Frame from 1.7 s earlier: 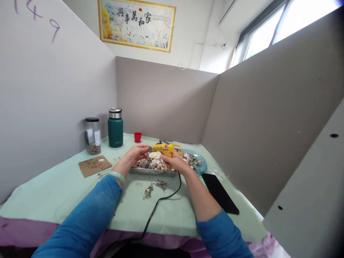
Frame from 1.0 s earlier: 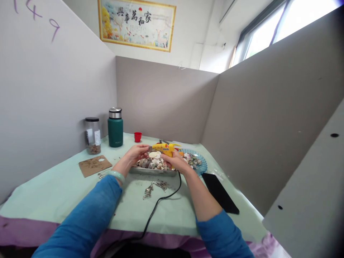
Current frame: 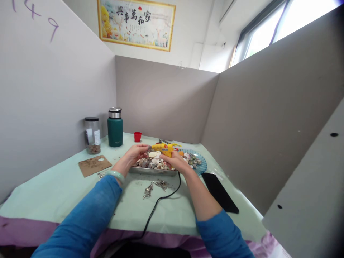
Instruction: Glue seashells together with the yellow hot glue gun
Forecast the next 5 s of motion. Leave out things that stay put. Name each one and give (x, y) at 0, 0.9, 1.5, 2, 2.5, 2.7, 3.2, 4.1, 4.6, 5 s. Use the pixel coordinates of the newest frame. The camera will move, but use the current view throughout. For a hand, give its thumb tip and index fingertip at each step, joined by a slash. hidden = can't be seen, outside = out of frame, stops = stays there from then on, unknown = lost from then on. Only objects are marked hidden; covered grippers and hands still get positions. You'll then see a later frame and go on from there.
yellow hot glue gun: (164, 148) (163, 148) (164, 148) (164, 148) (165, 153) (165, 155) (163, 163) (159, 165) stops

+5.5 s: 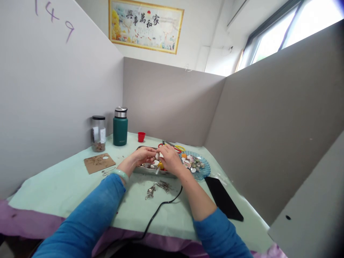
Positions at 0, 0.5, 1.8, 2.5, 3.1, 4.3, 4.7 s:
small white seashell: (157, 156) (157, 155) (158, 155) (158, 155) (157, 154) (160, 150) (160, 149)

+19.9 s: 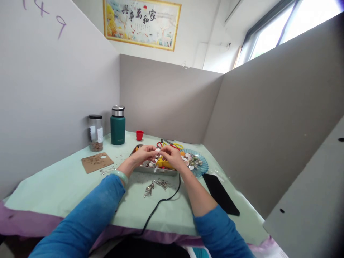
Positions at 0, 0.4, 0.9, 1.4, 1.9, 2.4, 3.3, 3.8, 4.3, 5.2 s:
yellow hot glue gun: (164, 164) (164, 164) (164, 164) (164, 164) (164, 164) (164, 164) (165, 164) (176, 145) (177, 148) (176, 149)
small white seashell: (157, 150) (159, 151) (158, 151) (159, 151) (175, 142) (193, 157) hidden hidden hidden hidden
left hand: (159, 153)/(158, 154) (160, 152)/(158, 155) (160, 152)/(160, 154) (160, 153)/(160, 154) (159, 150)/(159, 149) (159, 151)/(156, 152) (147, 147)/(147, 147) (152, 158)/(153, 158) (148, 156)/(151, 155) (144, 163)/(146, 162)
right hand: (160, 152)/(161, 153) (161, 152)/(161, 153) (162, 152)/(161, 153) (162, 152)/(161, 152) (178, 145)/(177, 145) (196, 159)/(194, 158) (165, 169)/(168, 163) (171, 147)/(173, 152) (169, 150)/(171, 152) (168, 152)/(169, 153)

